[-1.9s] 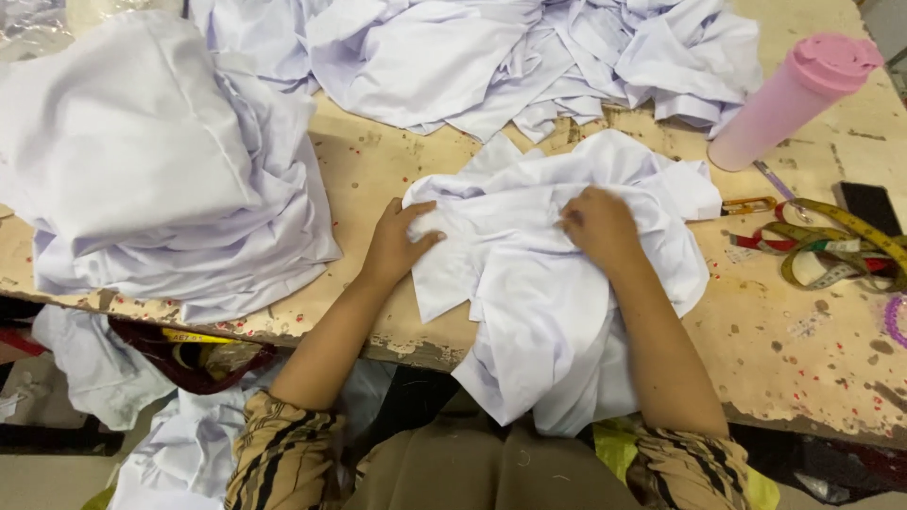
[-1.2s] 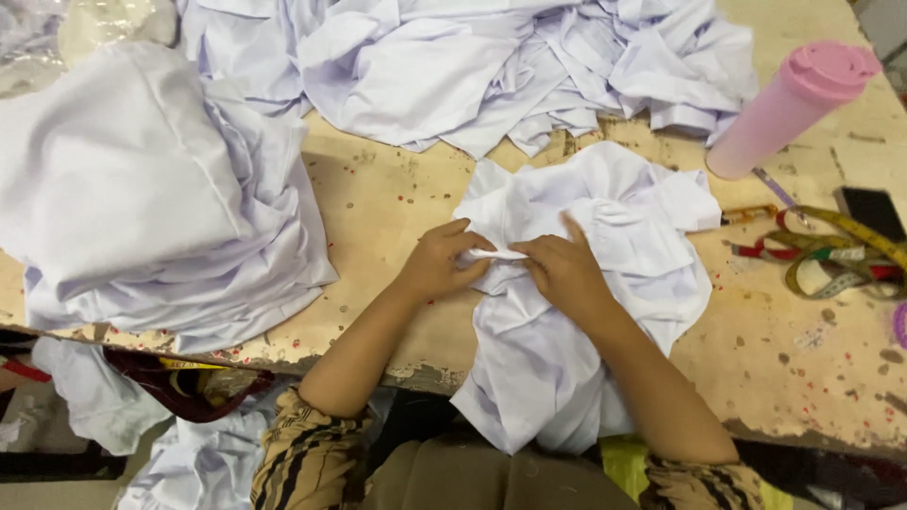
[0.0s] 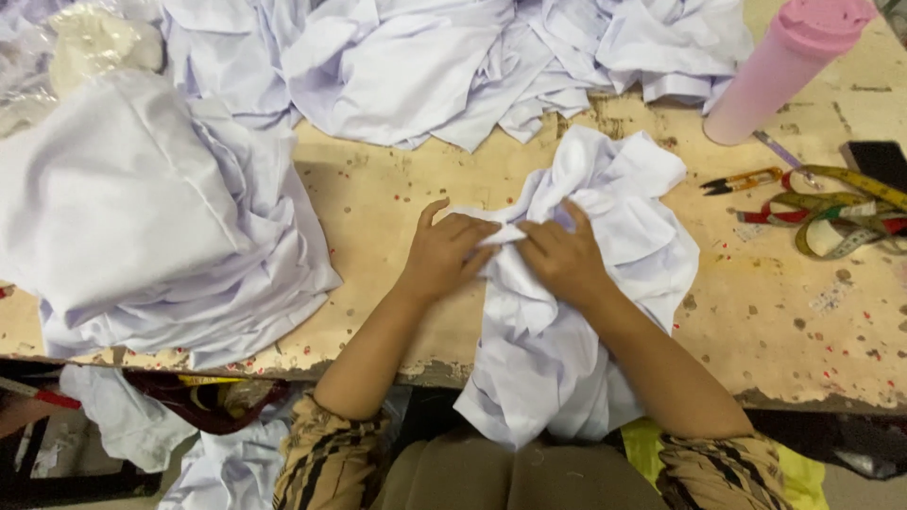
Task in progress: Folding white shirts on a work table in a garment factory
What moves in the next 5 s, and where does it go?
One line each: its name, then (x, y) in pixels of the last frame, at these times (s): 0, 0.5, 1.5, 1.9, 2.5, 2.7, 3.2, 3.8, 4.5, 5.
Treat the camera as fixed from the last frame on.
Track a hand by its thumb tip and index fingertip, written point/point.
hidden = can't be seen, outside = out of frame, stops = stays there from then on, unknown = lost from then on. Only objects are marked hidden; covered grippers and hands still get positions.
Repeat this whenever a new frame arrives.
white shirt: (574, 290) (571, 287) (548, 282) (550, 279) (553, 276) (553, 273) (554, 276) (550, 278) (531, 278) (510, 285)
left hand: (491, 246)/(495, 229) (497, 264)/(497, 234) (417, 208)/(431, 209) (425, 210)/(437, 209) (423, 206)/(431, 203) (419, 200)/(427, 199) (424, 206)/(423, 205) (461, 238)/(458, 194) (479, 204)/(483, 198) (431, 185)/(438, 181)
right hand: (516, 238)/(520, 244) (520, 234)/(522, 229) (589, 201)/(599, 176) (595, 242)/(590, 192) (559, 244)/(559, 230) (556, 241)/(562, 230) (582, 223)/(591, 207) (567, 231)/(556, 212) (617, 124)/(622, 105) (638, 180)/(638, 172)

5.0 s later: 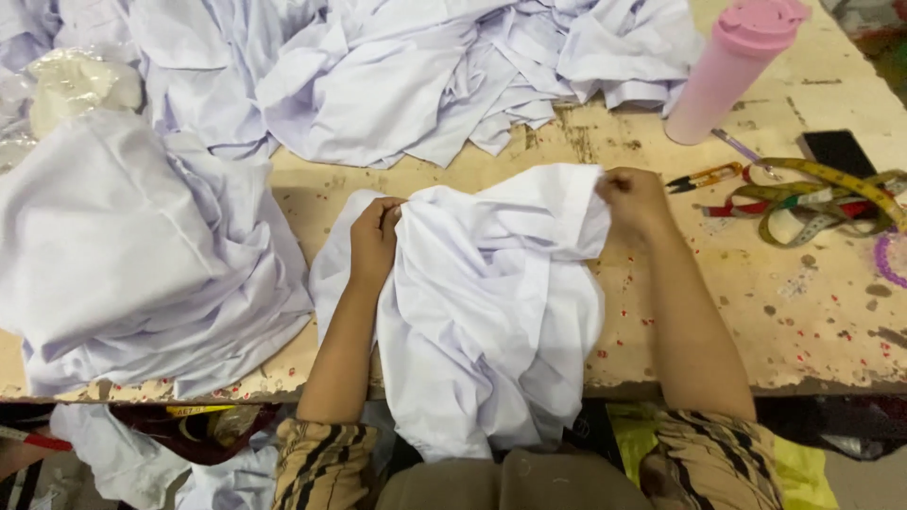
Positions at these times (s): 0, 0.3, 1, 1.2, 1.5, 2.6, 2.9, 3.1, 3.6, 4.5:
white shirt: (482, 297) (478, 306) (480, 293) (482, 294) (478, 292) (483, 297) (477, 285) (477, 261) (482, 297) (474, 289)
left hand: (397, 207)/(404, 203) (405, 216)/(412, 210) (416, 221)/(415, 211) (414, 218)/(417, 209) (411, 216)/(411, 205) (404, 216)/(407, 206) (391, 210)/(391, 198) (350, 179)/(345, 166) (417, 202)/(421, 197) (403, 185)/(402, 170)
right hand: (597, 188)/(597, 181) (585, 170)/(587, 190) (584, 164)/(605, 152) (592, 219)/(607, 228) (597, 276)/(599, 283) (554, 182)/(565, 174) (582, 150)/(600, 142) (619, 168)/(662, 112) (510, 311)/(504, 265) (509, 196)/(487, 186)

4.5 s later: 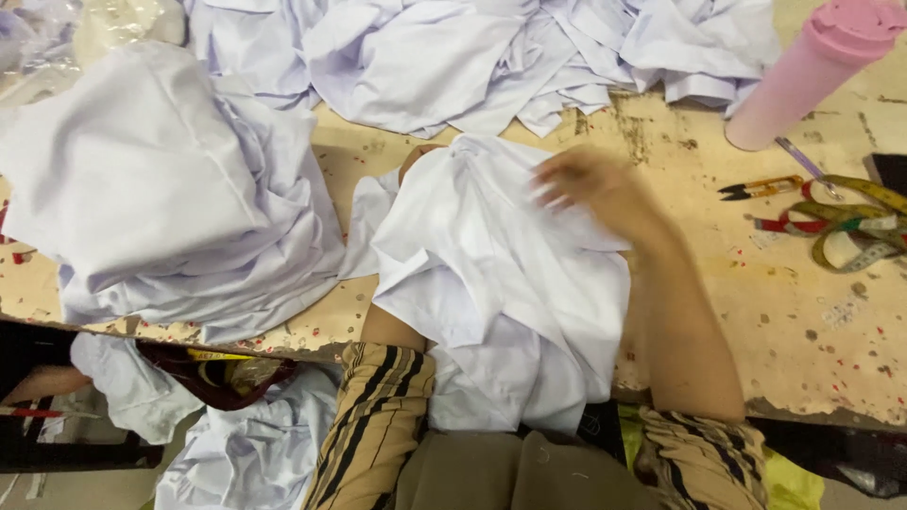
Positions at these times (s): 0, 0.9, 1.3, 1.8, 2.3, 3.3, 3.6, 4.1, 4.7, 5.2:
white shirt: (503, 276) (484, 290) (515, 267) (519, 288) (533, 195) (548, 253) (534, 213) (538, 233) (548, 235) (546, 231)
left hand: (443, 160)/(444, 144) (417, 195)/(427, 172) (420, 163)/(437, 135) (439, 278)/(452, 215) (365, 128)/(335, 86) (402, 244)/(372, 207) (396, 142)/(384, 117) (383, 265)/(382, 258) (449, 236)/(448, 195) (458, 231)/(461, 182)
right hand: (565, 185)/(542, 173) (538, 231)/(521, 218) (654, 205)/(687, 160) (619, 243)/(618, 226) (801, 161)/(851, 124) (767, 233)/(771, 233) (738, 160)/(738, 143) (766, 278)/(750, 283) (631, 213)/(646, 188) (663, 246)/(704, 214)

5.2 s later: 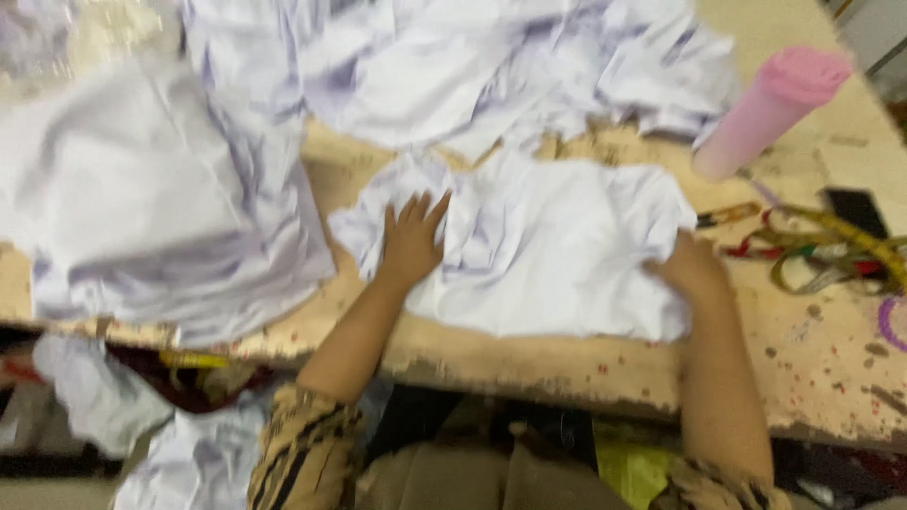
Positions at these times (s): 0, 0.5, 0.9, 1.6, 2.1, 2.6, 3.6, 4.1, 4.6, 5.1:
white shirt: (527, 244) (469, 228) (478, 232) (464, 270) (218, 137) (196, 209) (139, 163) stops
white shirt: (663, 78) (663, 78) (663, 78) (663, 78) hidden hidden (665, 49) (530, 139) (496, 214) (535, 309)
left hand: (443, 239)/(448, 193) (364, 180)/(384, 172) (396, 196)/(376, 182) (420, 232)/(401, 201) outside (83, 175)/(68, 155) (471, 228)/(475, 216) (451, 200)/(422, 150) (363, 154)/(354, 130) (469, 225)/(460, 232)
right hand: (636, 261)/(674, 233) (538, 156)/(545, 135) (521, 216)/(548, 192) (449, 231)/(446, 204) (182, 58)/outside (173, 158)/(165, 139) (623, 115)/(623, 100) (462, 267)/(449, 225) (645, 199)/(642, 194) (593, 270)/(593, 241)

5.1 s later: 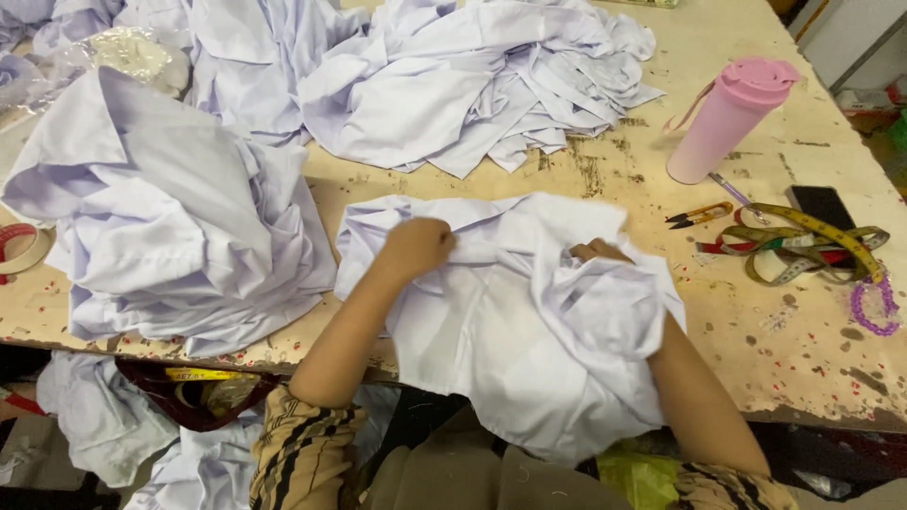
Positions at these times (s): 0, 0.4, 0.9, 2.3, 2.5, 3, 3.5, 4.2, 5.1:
white shirt: (517, 312) (486, 333) (437, 282) (520, 251) (508, 308) (502, 328) (512, 338) (494, 200) (505, 253)
left hand: (453, 237)/(446, 245) (505, 293)/(508, 283) (363, 207)/(378, 203) (349, 162)/(367, 141) (440, 216)/(439, 193) (477, 250)/(471, 221) (405, 249)/(397, 228) (328, 86)/(347, 74) (382, 203)/(355, 193)
right hand: (573, 277)/(573, 250) (536, 251)/(524, 182) (613, 267)/(621, 264) (678, 180)/(702, 147) (559, 220)/(564, 186) (499, 263)/(499, 229) (610, 247)/(624, 221) (708, 79)/(743, 100) (649, 217)/(666, 209)

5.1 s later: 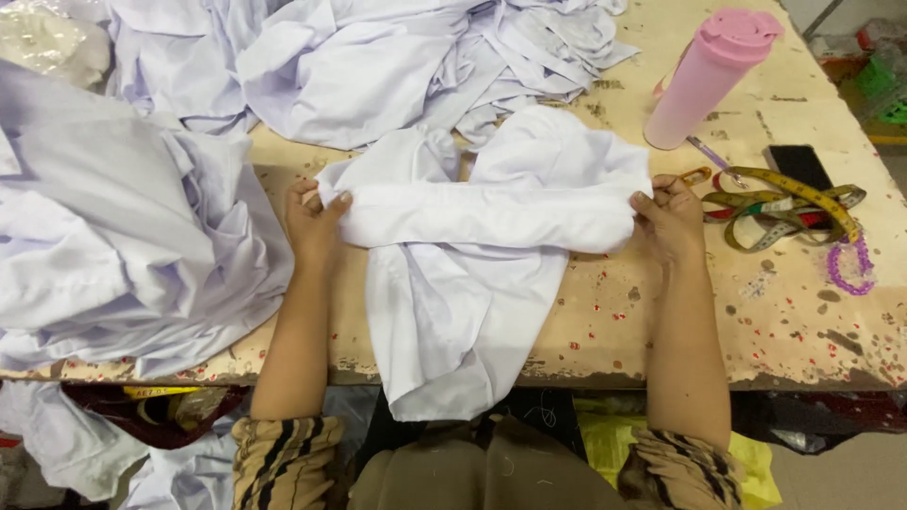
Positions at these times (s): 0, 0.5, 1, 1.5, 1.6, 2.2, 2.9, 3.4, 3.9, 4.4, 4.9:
white shirt: (482, 241) (475, 244) (471, 248) (478, 266) (464, 269) (360, 245) (436, 224) (482, 157) (488, 185) (492, 194) (488, 187)
left hand: (344, 193)/(314, 184) (321, 201)/(306, 185) (320, 212)/(323, 198) (345, 154)/(350, 147) (394, 142)/(401, 158) outside (399, 152)/(405, 144) (413, 164)/(411, 155) (421, 207)/(419, 216) (419, 209)/(417, 208) (461, 233)/(452, 222)
right hand: (632, 192)/(649, 183) (650, 204)/(648, 182) (641, 208)/(650, 179) (612, 129)/(624, 131) (546, 128)/(548, 129) (406, 348)/(390, 261) (535, 136)/(526, 127) (554, 199)/(534, 170) (564, 176)/(558, 164) (568, 213)/(576, 225) (537, 207)/(540, 147)

